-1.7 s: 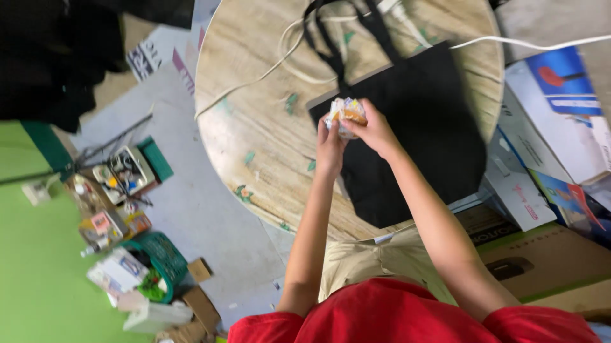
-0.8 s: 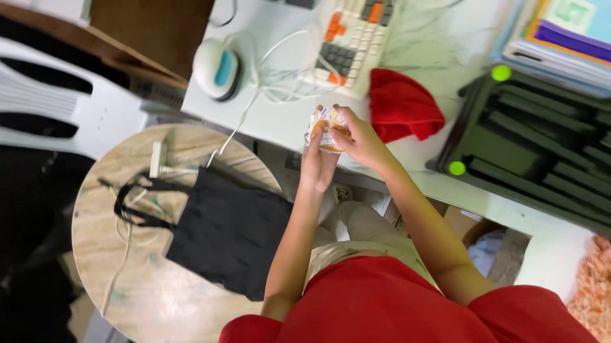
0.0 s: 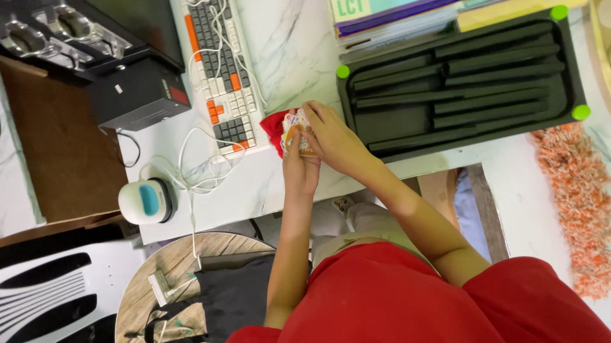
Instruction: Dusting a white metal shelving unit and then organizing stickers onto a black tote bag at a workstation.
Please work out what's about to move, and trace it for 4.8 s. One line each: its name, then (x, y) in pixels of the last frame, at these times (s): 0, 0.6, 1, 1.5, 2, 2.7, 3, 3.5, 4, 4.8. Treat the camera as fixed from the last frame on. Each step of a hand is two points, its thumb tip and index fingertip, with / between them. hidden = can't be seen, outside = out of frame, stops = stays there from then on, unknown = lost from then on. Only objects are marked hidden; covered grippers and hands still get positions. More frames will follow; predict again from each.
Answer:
white mug: hidden hidden hidden outside outside outside outside (300, 296) outside outside
stack of assorted stickers: (298, 132) (330, 174) (422, 173) (610, 89) outside outside outside (297, 281) outside outside
orange "bad days" sticker: (299, 140) (328, 177) (416, 177) (596, 90) outside (491, 137) (422, 183) (293, 270) outside outside
left hand: (296, 132)/(300, 118) (327, 167)/(328, 152) (417, 163)/(419, 141) (597, 91)/(604, 78) outside outside outside (298, 279)/(282, 271) outside outside
right hand: (307, 137)/(307, 106) (344, 182)/(346, 158) (440, 185)/(453, 161) (610, 116)/outside outside outside outside (328, 286)/(321, 286) outside outside

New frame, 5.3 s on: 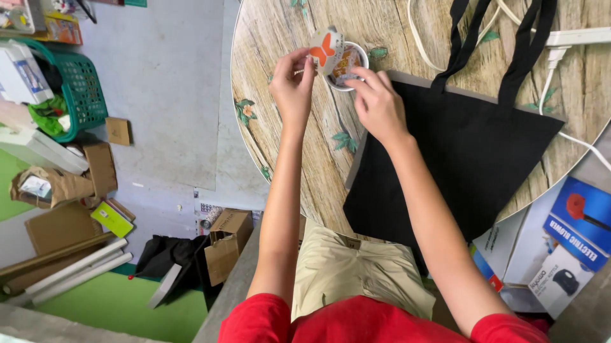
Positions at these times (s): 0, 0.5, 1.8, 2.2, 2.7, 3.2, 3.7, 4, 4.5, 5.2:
orange "bad days" sticker: (342, 66) (342, 66) (340, 67) (339, 69) (351, 72) (351, 80) (368, 114) (418, 125) (429, 123) (435, 140)
orange butterfly sticker: (326, 50) (351, 70) hidden hidden hidden hidden (355, 73) stops
left hand: (309, 59)/(308, 50) (342, 88)/(343, 78) (330, 68)/(328, 69) (325, 71)/(326, 74) (332, 83)/(327, 80) (318, 80)/(330, 85) (359, 102)/(358, 104) (391, 128)/(391, 123) (397, 151)/(407, 124) (414, 143)/(433, 112)
right hand: (359, 91)/(350, 84) (367, 57)/(362, 48) (354, 54)/(354, 44) (353, 59)/(355, 59) (365, 54)/(366, 59) (369, 78)/(367, 81) (384, 109)/(380, 117) (430, 128)/(431, 127) (440, 125)/(444, 128) (457, 138)/(452, 144)

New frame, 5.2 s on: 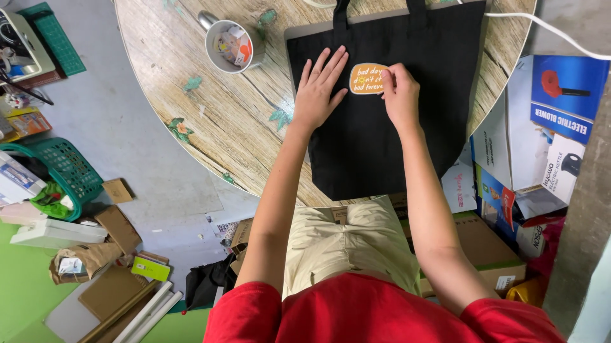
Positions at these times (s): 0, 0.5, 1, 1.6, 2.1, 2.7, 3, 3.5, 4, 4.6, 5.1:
orange "bad days" sticker: (369, 79) (360, 81) (325, 85) (325, 81) (324, 81) (255, 79) (223, 91) (215, 84) (226, 85) (230, 93) (227, 95)
left hand: (345, 92)/(344, 53) (323, 102)/(312, 81) (306, 90)/(294, 80) (300, 83)/(290, 79) (316, 101)/(311, 78) (250, 92)/(244, 86) (220, 96)/(214, 90) (213, 90)/(207, 86) (223, 89)/(218, 85) (226, 96)/(222, 92) (224, 98)/(220, 94)
right hand: (384, 69)/(385, 76) (368, 72)/(373, 71) (332, 79)/(336, 77) (332, 75)/(340, 75) (335, 75)/(345, 75) (264, 68)/(259, 62) (225, 48)/(207, 30) (215, 46)/(210, 40) (223, 53)/(218, 46) (232, 58)/(223, 51) (236, 61)/(230, 55)

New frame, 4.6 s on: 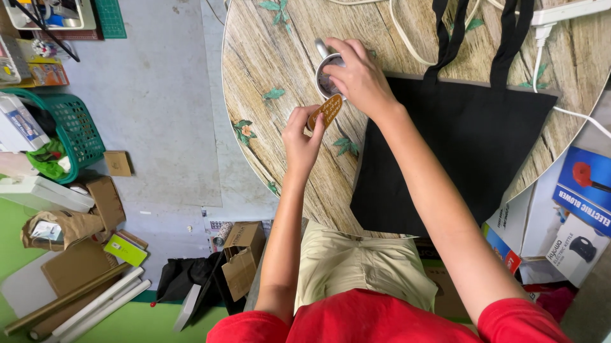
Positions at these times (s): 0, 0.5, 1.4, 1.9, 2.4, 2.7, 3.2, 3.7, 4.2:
white "be the best" sticker: hidden hidden hidden (339, 54) (339, 83) (342, 86) (343, 92) (333, 107) (324, 112)
left hand: (321, 114)/(318, 110) (319, 116)/(316, 111) (318, 118)/(315, 114) (314, 113)/(312, 108) (315, 103)/(316, 98) (317, 99)/(324, 93) (321, 99)/(325, 94) (323, 108)/(323, 104) (314, 112)/(314, 108)
right hand: (331, 80)/(326, 73) (330, 83)/(327, 76) (343, 74)/(330, 64) (343, 60)/(345, 56) (349, 74)/(345, 63) (357, 84)/(358, 80) (362, 91)/(362, 91) (355, 73)/(353, 67) (340, 77)/(341, 76)

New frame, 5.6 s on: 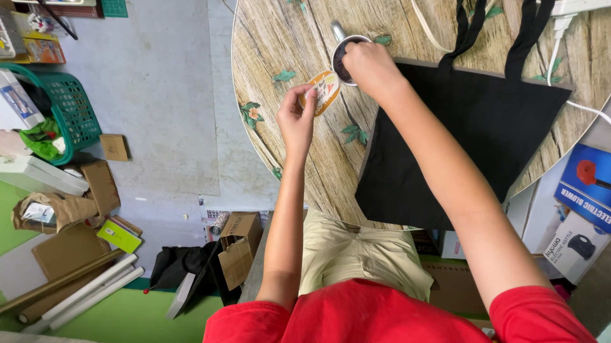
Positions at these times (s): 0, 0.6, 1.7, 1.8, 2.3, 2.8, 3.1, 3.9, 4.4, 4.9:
stack of assorted stickers: hidden hidden hidden hidden (355, 67) (372, 55) (377, 56) (364, 84) (418, 107) (478, 132)
orange "bad days" sticker: (320, 95) (320, 97) (323, 98) (322, 97) (319, 85) (335, 66) (341, 63) (358, 57) stops
white "be the best" sticker: (325, 90) (324, 92) (327, 92) (326, 92) (325, 79) (342, 63) hidden hidden hidden hidden
purple cupcake sticker: hidden hidden hidden hidden hidden (373, 45) (379, 48) (391, 66) (415, 110) (455, 133)
left hand: (314, 91)/(313, 88) (312, 93)/(311, 90) (315, 94)/(314, 90) (315, 93)/(314, 90) (313, 81)/(311, 77) (340, 61)/(333, 50) (350, 59)/(349, 46) (354, 81)/(356, 73) (398, 108)/(390, 94) (432, 121)/(436, 117)
right hand: (357, 63)/(353, 60) (356, 62)/(352, 61) (350, 59)/(350, 59) (348, 59)/(348, 59) (353, 60)/(353, 56) (378, 43)/(380, 38) (386, 45)/(385, 40) (395, 66)/(393, 58) (419, 105)/(418, 98) (458, 129)/(460, 121)

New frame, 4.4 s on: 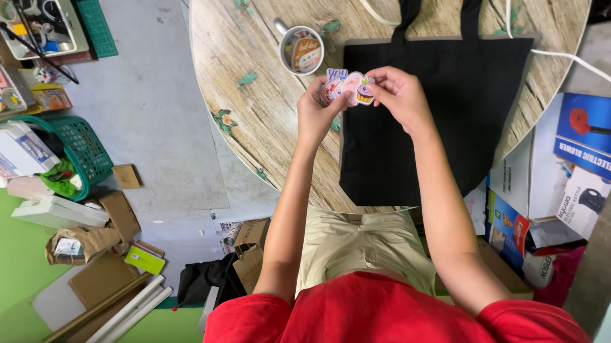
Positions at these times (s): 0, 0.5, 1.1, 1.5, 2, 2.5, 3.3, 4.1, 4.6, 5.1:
stack of assorted stickers: (342, 87) (395, 101) (430, 104) (434, 103) (444, 103) (442, 105) (437, 110) (414, 110) (390, 114) (364, 118)
purple cupcake sticker: (366, 91) (414, 107) (453, 111) (472, 111) (473, 113) (472, 118) (473, 114) (449, 121) (425, 123) (388, 124)
left hand: (348, 92)/(339, 80) (387, 99)/(392, 95) (430, 106)/(429, 99) (437, 104)/(434, 97) (454, 106)/(448, 95) (447, 107)/(440, 97) (438, 112)/(439, 103) (417, 110)/(416, 105) (376, 112)/(390, 107) (349, 115)/(362, 109)
right hand: (368, 86)/(366, 79) (416, 102)/(417, 94) (458, 107)/(462, 105) (477, 104)/(483, 99) (476, 107)/(474, 104) (477, 114)/(471, 111) (479, 111)/(479, 96) (450, 117)/(448, 111) (427, 119)/(424, 110) (388, 122)/(383, 119)

